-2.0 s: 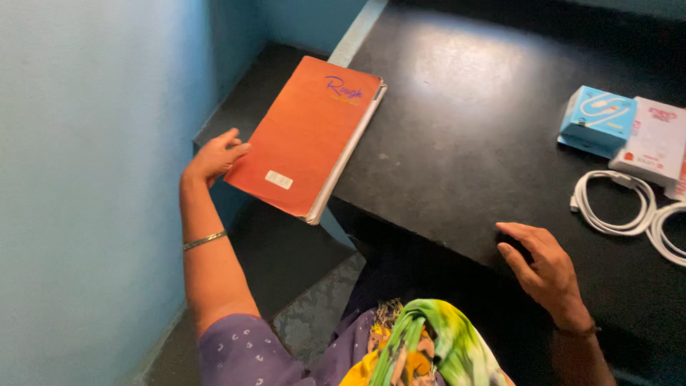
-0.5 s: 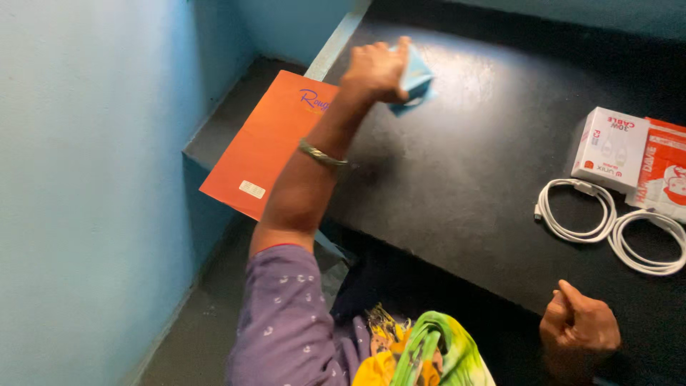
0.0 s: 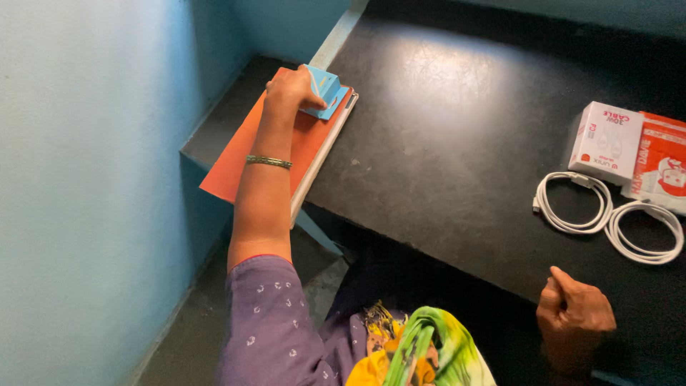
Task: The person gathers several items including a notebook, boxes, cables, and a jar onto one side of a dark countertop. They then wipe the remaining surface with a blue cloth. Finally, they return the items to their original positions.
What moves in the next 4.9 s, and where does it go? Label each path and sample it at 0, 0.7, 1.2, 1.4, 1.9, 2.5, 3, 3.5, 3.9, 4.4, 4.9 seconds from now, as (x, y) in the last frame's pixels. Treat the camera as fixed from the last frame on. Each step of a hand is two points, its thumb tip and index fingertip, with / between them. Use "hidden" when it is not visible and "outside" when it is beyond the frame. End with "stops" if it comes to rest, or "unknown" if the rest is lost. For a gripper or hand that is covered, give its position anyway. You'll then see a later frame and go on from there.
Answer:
small blue box: (323, 92) (322, 106) stops
white cable box: (608, 142) (634, 149) (527, 88) (411, 46) (301, 76) (306, 83) stops
coiled white cable: (573, 203) (573, 203) (573, 203) (573, 203) (573, 203) (573, 203) (571, 213) (387, 148) (268, 129) (261, 133) (261, 133)
left hand: (325, 110)/(300, 73) (636, 184)/(658, 146) (555, 122)/(561, 108) (459, 72)/(459, 56) (346, 84)/(333, 62) (568, 179)/(562, 164) (564, 174)/(558, 181) (362, 119)/(366, 114) (245, 119)/(235, 115) (338, 96)/(328, 93) (638, 231)/(656, 222)
right hand: (554, 281)/(555, 272) (565, 291)/(566, 283) (564, 293)/(566, 286) (570, 289)/(565, 282) (559, 279)/(556, 275) (556, 291)/(558, 284) (557, 291)/(556, 285) (559, 285)/(555, 279) (553, 281)/(549, 278) (552, 288)/(547, 278) (558, 299)/(560, 293)

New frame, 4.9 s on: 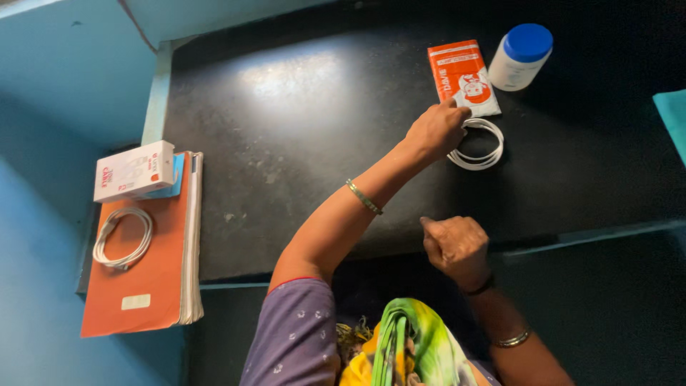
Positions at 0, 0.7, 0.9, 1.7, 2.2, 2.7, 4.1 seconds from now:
coiled white cable: (476, 144) (471, 154) (447, 157) (138, 281) (136, 291) stops
orange and white packet: (463, 79) (463, 79) (463, 79) (463, 79) (463, 79) (462, 85) (298, 149)
left hand: (461, 133)/(467, 119) (472, 125)/(473, 125) (445, 125)/(444, 129) (109, 273)/(110, 268) (315, 193)/(299, 180) (454, 125)/(450, 120) (276, 145)/(272, 135)

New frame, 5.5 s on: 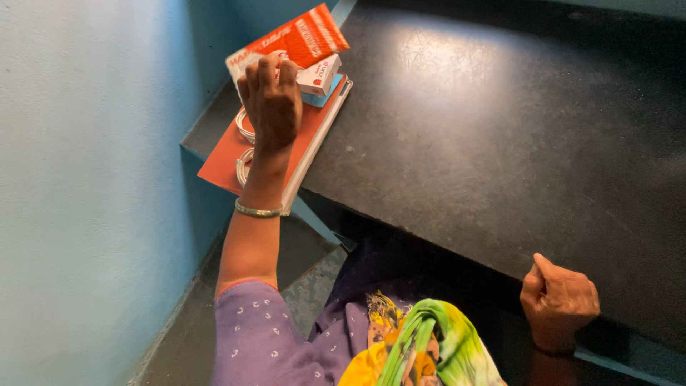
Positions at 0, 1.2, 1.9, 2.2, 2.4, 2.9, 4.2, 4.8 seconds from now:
orange and white packet: (287, 50) (302, 74) stops
white jar with blue lid: hidden outside (567, 131) (309, 126) (292, 132) (291, 130) (298, 145) (298, 145)
left hand: (290, 71)/(289, 63) outside (560, 165)/(574, 107) (321, 140)/(300, 100) (304, 143)/(279, 108) (305, 142)/(281, 108) (409, 186)/(413, 167) (418, 195)/(421, 176)
right hand: (544, 262)/(539, 256) (538, 276)/(544, 271) (538, 267)/(540, 259) (552, 267)/(546, 265) (553, 266)/(549, 264) (550, 269)/(545, 267) outside outside

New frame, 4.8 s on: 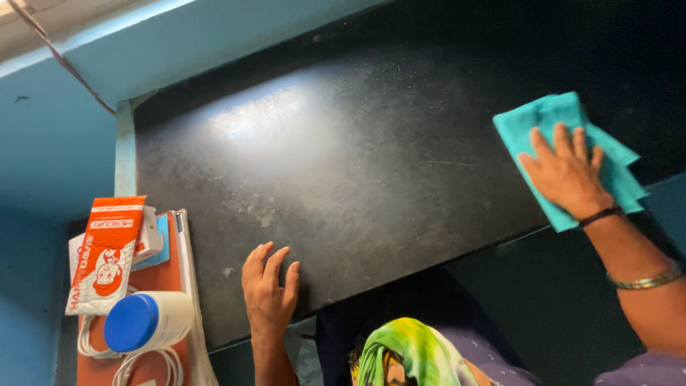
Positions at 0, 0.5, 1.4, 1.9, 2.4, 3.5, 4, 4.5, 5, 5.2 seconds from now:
turquoise cloth: (568, 159) (554, 151) (469, 69) (415, 60) (350, 68) (272, 99) (251, 129) (259, 167) (281, 227) (298, 245)
left hand: (295, 265)/(283, 249) (299, 275)/(287, 258) (300, 273)/(287, 255) (301, 271)/(288, 254) (302, 270)/(287, 252) (293, 266)/(277, 247) (280, 269)/(267, 255) (277, 250)/(261, 233) (228, 140)/(218, 132) (211, 154)/(200, 146)
right hand: (524, 160)/(535, 130) (521, 141)/(520, 117) (433, 63)/(434, 42) (382, 57)/(380, 38) (317, 72)/(311, 53) (241, 108)/(233, 93) (220, 146)/(207, 132) (234, 192)/(214, 178) (258, 256)/(238, 246) (280, 283)/(251, 276)

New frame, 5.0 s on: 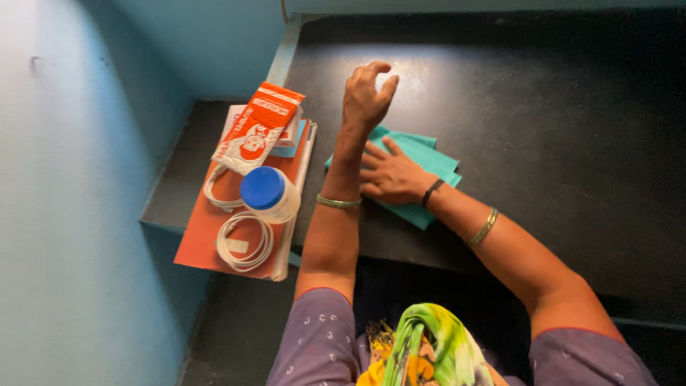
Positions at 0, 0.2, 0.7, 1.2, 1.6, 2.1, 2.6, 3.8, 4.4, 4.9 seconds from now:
turquoise cloth: (399, 175) (410, 196) (416, 169) (484, 92) (579, 90) (660, 135) (534, 183) outside (627, 91) (509, 59)
left hand: (395, 78)/(389, 67) (374, 84)/(367, 72) (353, 81)/(350, 63) (343, 76)/(344, 65) (349, 75)/(352, 65) (355, 78)/(362, 70) (371, 88)/(380, 83) (333, 72)/(341, 64) (337, 69)/(340, 59) (327, 71)/(327, 57)
right hand: (364, 190)/(349, 174) (374, 221)/(352, 202) (383, 189)/(363, 175) (445, 90)/(442, 71) (540, 75)/(544, 55) (616, 112)/(626, 90) (484, 173)/(484, 146) (662, 134)/(679, 109) (583, 73)/(596, 50) (468, 53)/(472, 33)

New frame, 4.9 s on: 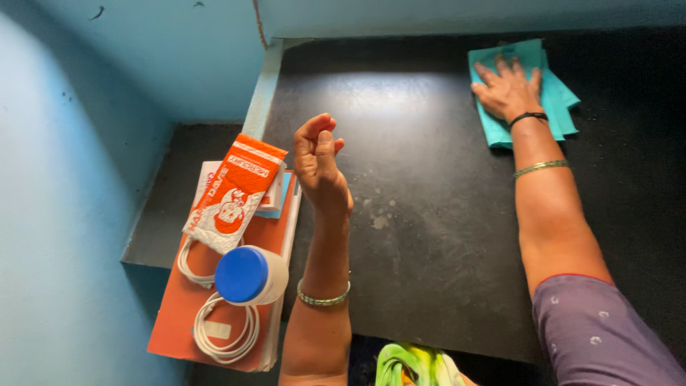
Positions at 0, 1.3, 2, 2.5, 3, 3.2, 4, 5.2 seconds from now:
turquoise cloth: (520, 92) (402, 191) (449, 319) (510, 254) (467, 133) (493, 114) (618, 106) outside
left hand: (325, 136)/(324, 119) (318, 135)/(325, 122) (319, 135)/(328, 123) (322, 136)/(331, 124) (344, 141)/(351, 133) (349, 142)/(355, 132) (362, 139)/(366, 134) (378, 162)/(385, 154)
right hand: (475, 85)/(478, 63) (358, 209)/(348, 184) (416, 352)/(386, 327) (462, 270)/(441, 241) (427, 139)/(416, 117) (452, 113)/(445, 93) (582, 88)/(581, 66) (629, 263)/(638, 230)

